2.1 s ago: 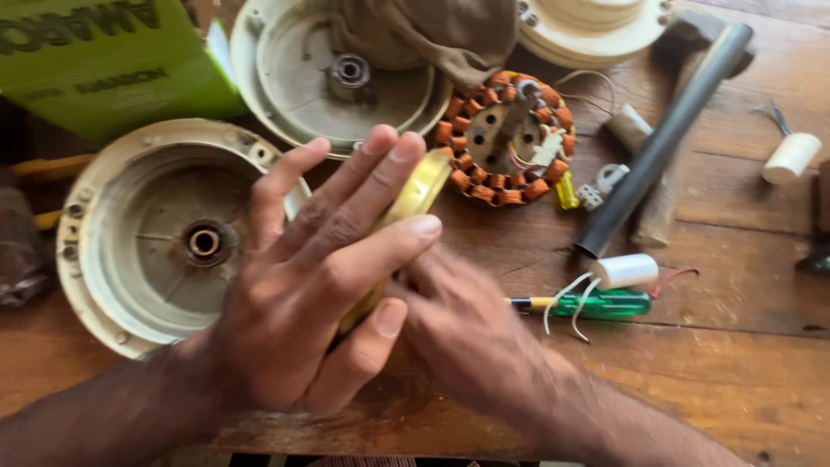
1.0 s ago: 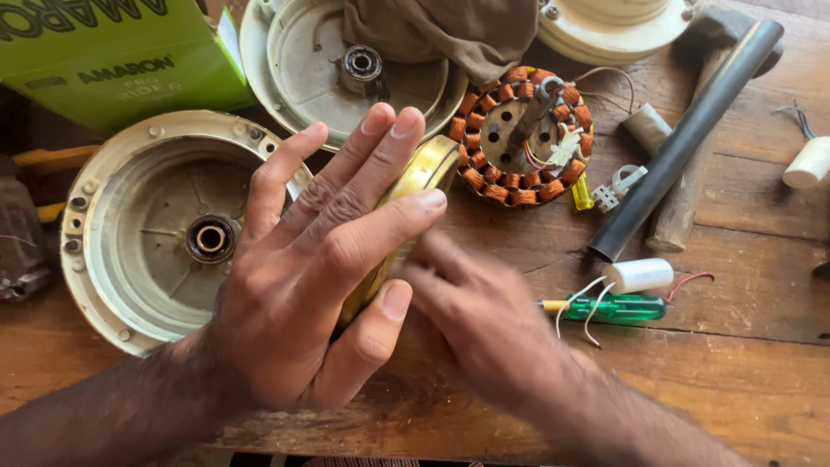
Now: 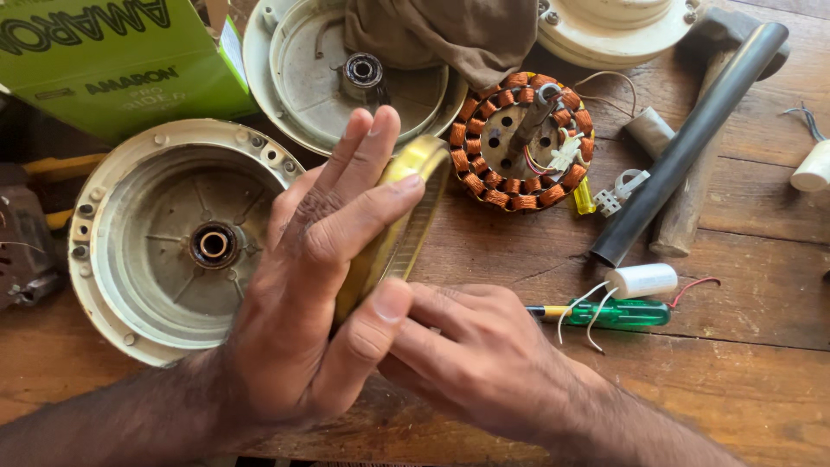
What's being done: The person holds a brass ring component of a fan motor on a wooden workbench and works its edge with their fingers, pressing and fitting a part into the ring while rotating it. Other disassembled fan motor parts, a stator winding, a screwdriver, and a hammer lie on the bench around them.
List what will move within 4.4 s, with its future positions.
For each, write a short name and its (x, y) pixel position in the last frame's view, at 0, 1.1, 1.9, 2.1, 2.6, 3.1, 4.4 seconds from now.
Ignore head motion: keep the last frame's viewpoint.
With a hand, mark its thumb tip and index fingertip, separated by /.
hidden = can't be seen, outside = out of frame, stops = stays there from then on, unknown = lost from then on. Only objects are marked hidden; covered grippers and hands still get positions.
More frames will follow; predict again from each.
brass rotor ring: (389, 233) (396, 249) (394, 243) (396, 248) (404, 257) (398, 255) (394, 244)
left hand: (394, 283)/(400, 181) (393, 292)/(425, 222) (391, 292)/(420, 214) (393, 296)/(416, 220) (389, 304)/(411, 233) (392, 303)/(415, 227) (395, 301)/(424, 224)
right hand: (381, 363)/(387, 338) (421, 317)/(403, 291) (387, 333)/(380, 310) (402, 329)/(382, 294) (415, 349)/(374, 306) (392, 338)/(374, 304) (580, 175)/(582, 162)

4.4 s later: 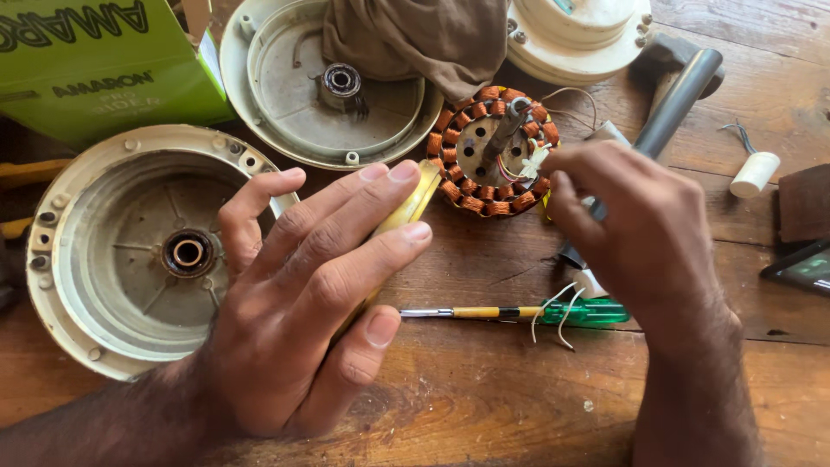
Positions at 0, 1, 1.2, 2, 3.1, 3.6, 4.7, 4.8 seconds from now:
brass rotor ring: (383, 249) (380, 247) (379, 247) (375, 247) (391, 257) (384, 265) stops
left hand: (383, 304)/(411, 230) (383, 298)/(411, 227) (383, 302)/(411, 227) (384, 304)/(408, 215) (389, 319)/(411, 237) (382, 317)/(389, 237) (393, 329)/(388, 233) (394, 332)/(389, 231)
right hand: (549, 184)/(551, 172) (528, 226)/(521, 201) (520, 214)/(512, 191) (390, 350)/(368, 308) (359, 352)/(338, 324) (369, 360)/(354, 336) (392, 324)/(375, 288) (391, 319)/(380, 282)

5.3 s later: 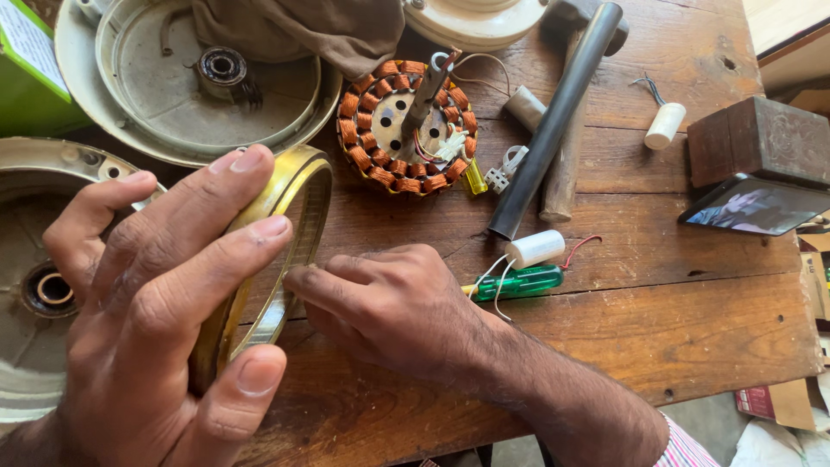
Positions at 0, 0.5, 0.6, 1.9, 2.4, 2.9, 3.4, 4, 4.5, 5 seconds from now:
brass rotor ring: (262, 270) (264, 267) (265, 267) (269, 275) (275, 279) (265, 261) (241, 249) (244, 273) (235, 277) (241, 279)
left hand: (271, 346)/(258, 228) (279, 348)/(258, 238) (277, 344)/(255, 236) (281, 348)/(259, 245) (280, 349)/(268, 257) (250, 330)/(242, 235) (200, 347)/(185, 242) (250, 322)/(252, 233) (244, 315)/(245, 215) (238, 322)/(249, 217)
right hand: (314, 313)/(296, 279) (314, 317)/(303, 283) (315, 317)/(303, 283) (302, 375)/(275, 346) (286, 358)/(258, 330) (300, 331)/(272, 293) (305, 368)/(271, 328) (287, 422)/(267, 395) (315, 392)/(261, 356) (341, 372)/(313, 338)

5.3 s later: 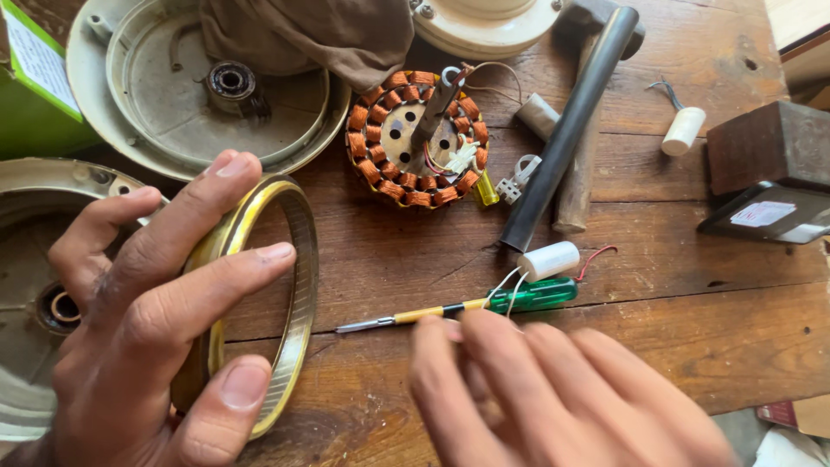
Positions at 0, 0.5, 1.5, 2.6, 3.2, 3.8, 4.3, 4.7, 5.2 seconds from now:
left hand: (249, 350)/(259, 246) (250, 356)/(260, 254) (260, 360)/(267, 257) (258, 365)/(267, 258) (263, 358)/(270, 253) (255, 365)/(264, 259) (264, 366)/(242, 242) (266, 352)/(270, 200) (296, 373)/(303, 232)
right hand: (474, 345)/(448, 309) (511, 380)/(485, 320) (499, 417)/(471, 369) (464, 432)/(456, 364) (473, 440)/(441, 371) (439, 460)/(422, 375) (375, 346)/(344, 314) (362, 301)/(327, 260) (339, 338)/(313, 301)

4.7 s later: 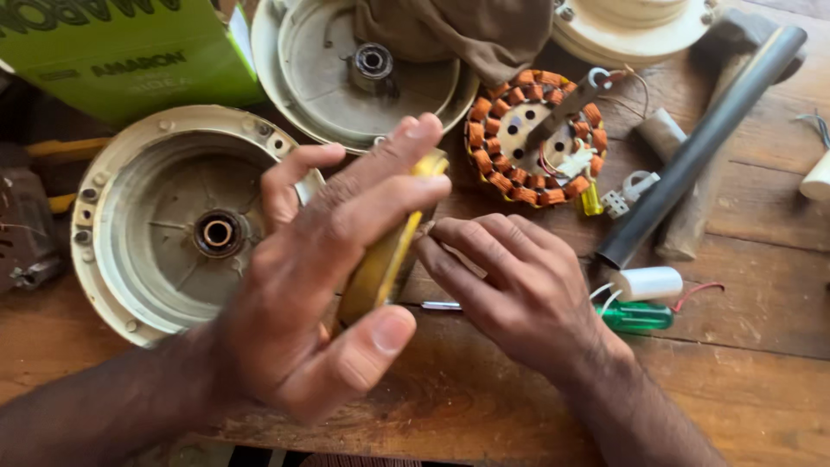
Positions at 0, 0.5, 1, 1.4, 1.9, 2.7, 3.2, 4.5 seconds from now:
brass rotor ring: (389, 249) (401, 270) (408, 266) (409, 271) (403, 268) (413, 264) stops
left hand: (400, 308)/(426, 174) (419, 333)/(452, 207) (411, 323)/(440, 205) (406, 332)/(428, 223) (399, 318)/(416, 205) (411, 309)/(405, 243) (421, 316)/(408, 257) (433, 338)/(436, 261)
right hand: (454, 287)/(433, 241) (427, 317)/(412, 277) (422, 301)/(410, 258) (425, 301)/(403, 251) (425, 295)/(407, 250) (424, 307)/(404, 272) (414, 301)/(403, 263) (432, 302)/(413, 253)

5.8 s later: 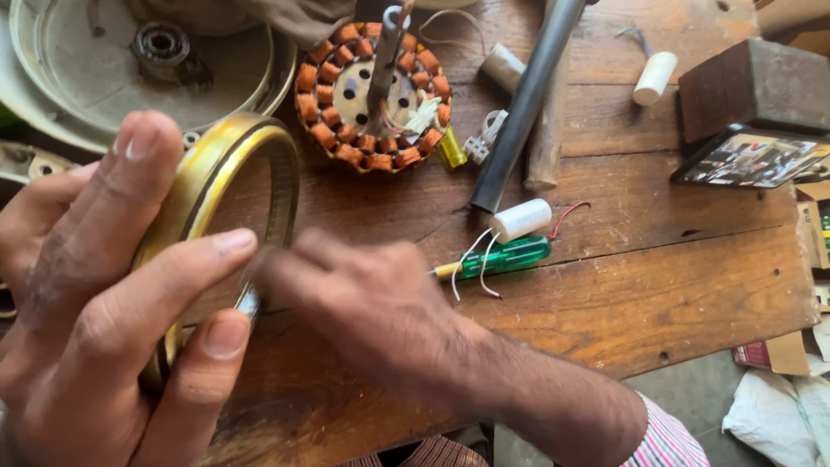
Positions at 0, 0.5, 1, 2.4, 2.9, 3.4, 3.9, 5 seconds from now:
brass rotor ring: (218, 253) (226, 258) (231, 258) (235, 259) (239, 264) (238, 264) hidden (236, 260)
left hand: (239, 295)/(226, 234) (246, 307)/(236, 248) (255, 310)/(245, 256) (258, 318)/(249, 261) (264, 319)/(260, 266) (262, 319)/(258, 266) unknown
right hand: (290, 308)/(259, 268) (286, 352)/(230, 288) (288, 345)/(235, 284) (287, 343)/(241, 288) (287, 346)/(257, 296) (287, 348)/(257, 298) (282, 345)/(253, 297) (290, 340)/(247, 295)

